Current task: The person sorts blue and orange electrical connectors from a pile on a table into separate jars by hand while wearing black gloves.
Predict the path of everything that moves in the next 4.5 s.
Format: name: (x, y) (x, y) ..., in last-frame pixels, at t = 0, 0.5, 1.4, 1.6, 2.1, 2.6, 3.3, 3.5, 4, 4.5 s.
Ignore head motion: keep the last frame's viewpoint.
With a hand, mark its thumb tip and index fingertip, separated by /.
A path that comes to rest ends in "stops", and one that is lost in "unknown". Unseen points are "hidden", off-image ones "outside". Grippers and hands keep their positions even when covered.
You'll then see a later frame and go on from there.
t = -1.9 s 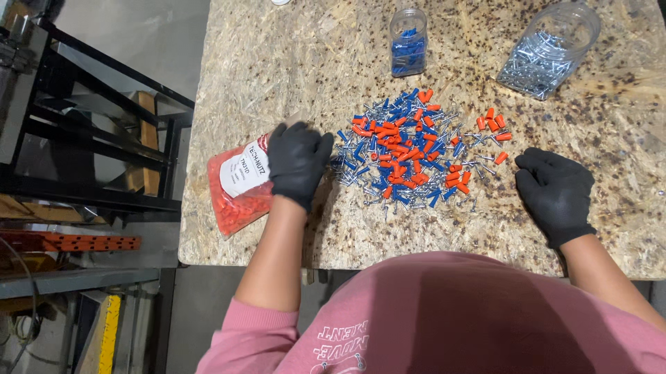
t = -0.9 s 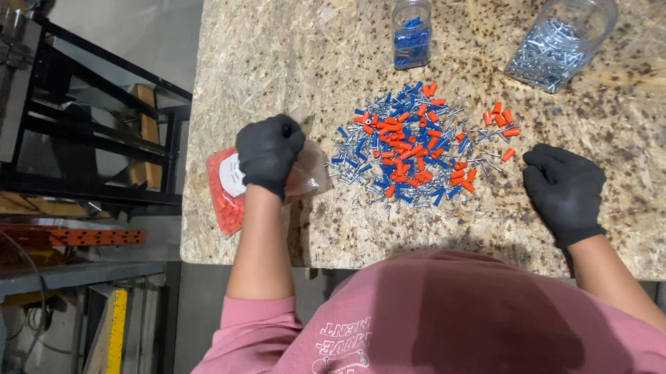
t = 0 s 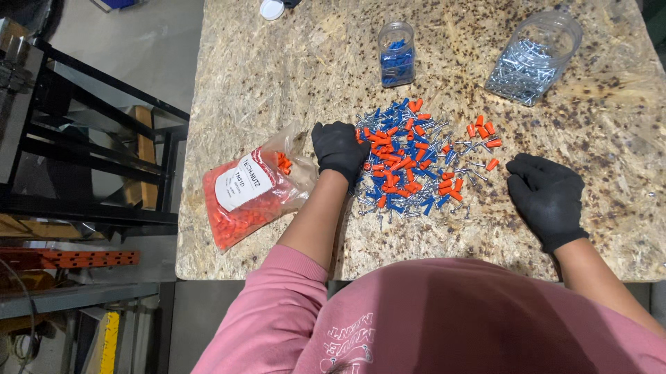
orange wire connector: (366, 133) (364, 136) (305, 157) hidden hidden hidden hidden hidden hidden hidden
orange wire connector: hidden hidden (352, 137) (352, 137) hidden hidden (336, 119) (328, 129) hidden hidden
left hand: (371, 142)/(352, 141) (369, 145)/(357, 141) (304, 163)/(285, 161) (277, 142)/(265, 132) (352, 129)/(346, 121) (349, 138)/(352, 130) (336, 122)/(334, 113) (327, 134)/(334, 122) (306, 130)/(307, 136) (351, 125)/(355, 124)

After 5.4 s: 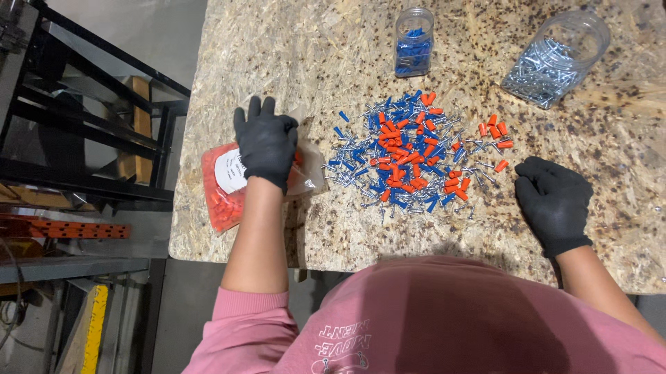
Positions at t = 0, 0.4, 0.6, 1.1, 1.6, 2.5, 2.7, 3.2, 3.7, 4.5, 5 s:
orange wire connector: (382, 117) (382, 117) (382, 117) (386, 113) (297, 159) hidden hidden hidden hidden hidden hidden
orange wire connector: (374, 162) (374, 162) (374, 162) (374, 162) (374, 162) (364, 155) (362, 153) hidden hidden hidden hidden
left hand: (294, 130)/(293, 128) (373, 122)/(377, 114) (378, 125)/(383, 109) (385, 121)/(382, 113) (296, 151)/(280, 146) (381, 162)/(377, 156) (365, 153)/(366, 160) (293, 160)/(293, 147) (386, 171)/(390, 158) (284, 159)/(282, 141) (386, 196)/(380, 191)

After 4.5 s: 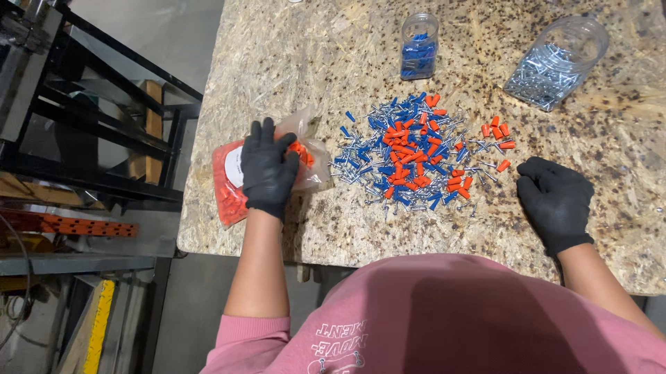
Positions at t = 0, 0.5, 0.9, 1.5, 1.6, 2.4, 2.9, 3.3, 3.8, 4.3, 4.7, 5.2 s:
orange wire connector: (389, 191) (392, 189) (351, 171) (291, 144) hidden hidden hidden hidden hidden hidden hidden hidden
left hand: (292, 153)/(291, 136) (391, 192)/(385, 187) (394, 185)/(387, 182) (299, 148)/(289, 137) (312, 156)/(307, 140) (358, 217)/(358, 189) stops
right hand: (525, 179)/(521, 172) (525, 180)/(522, 171) (525, 181)/(522, 173) (525, 188)/(519, 176) (505, 204)/(498, 192) (497, 149)/(510, 131) (595, 31)/(583, 28) (495, 146)/(498, 150) (504, 129)/(504, 130) (571, 28)/(571, 32) (497, 125)/(498, 123) (507, 127)/(501, 129)

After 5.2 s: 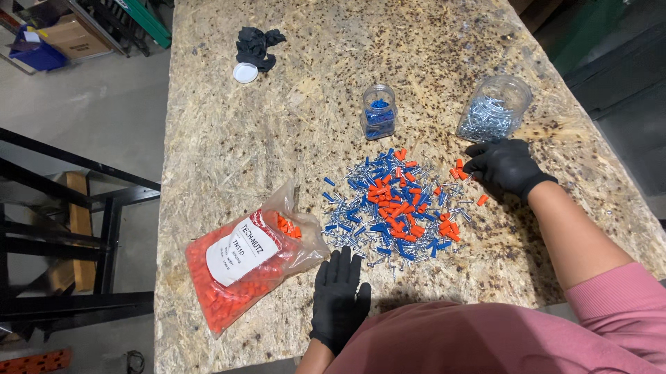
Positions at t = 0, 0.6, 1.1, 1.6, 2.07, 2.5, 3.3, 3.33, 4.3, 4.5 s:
right hand: (473, 170)/(467, 171) (471, 174)/(468, 154) (474, 130)/(476, 124) (468, 191)/(471, 201) (490, 103)/(491, 97) (458, 202)/(456, 195) (508, 97)/(509, 86) (508, 99)/(509, 87) (506, 99)/(511, 92) (450, 165)/(452, 154)

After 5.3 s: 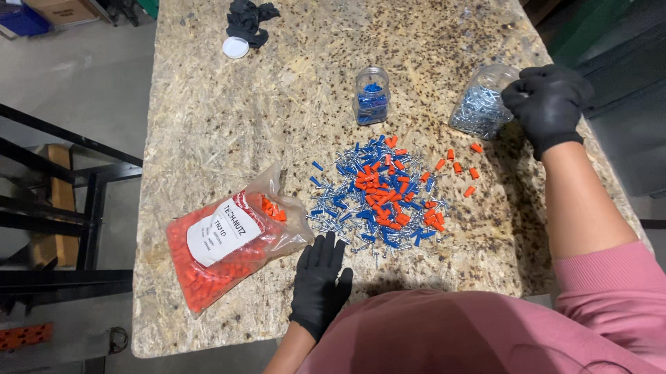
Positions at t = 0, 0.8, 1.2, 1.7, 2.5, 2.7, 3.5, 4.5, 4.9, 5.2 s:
right hand: (522, 90)/(521, 98) (510, 83)/(508, 79) (435, 171)/(435, 175) (439, 162)/(437, 160) (429, 186)/(441, 190) (429, 182)/(451, 203) (494, 82)/(493, 99) (505, 85)/(513, 85) (438, 197)/(439, 191) (438, 192)/(437, 190)

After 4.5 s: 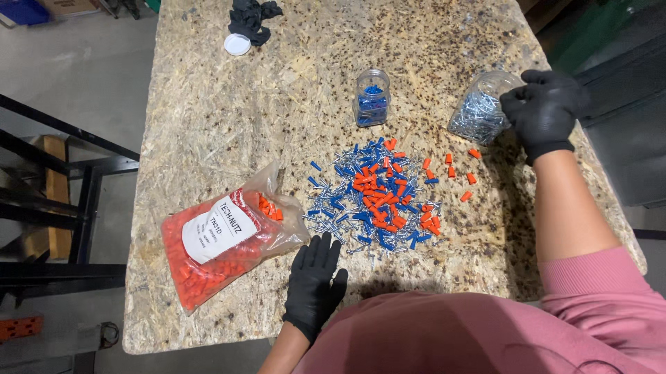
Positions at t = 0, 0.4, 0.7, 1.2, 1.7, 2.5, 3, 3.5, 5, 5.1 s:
right hand: (506, 93)/(514, 93) (436, 201)/(438, 196) (436, 197)/(436, 194) (514, 89)/(513, 84) (438, 203)/(435, 196) (432, 174)/(433, 168) (420, 196)/(421, 195) (466, 117)/(461, 113) (492, 99)/(486, 105) (452, 150)/(450, 149)

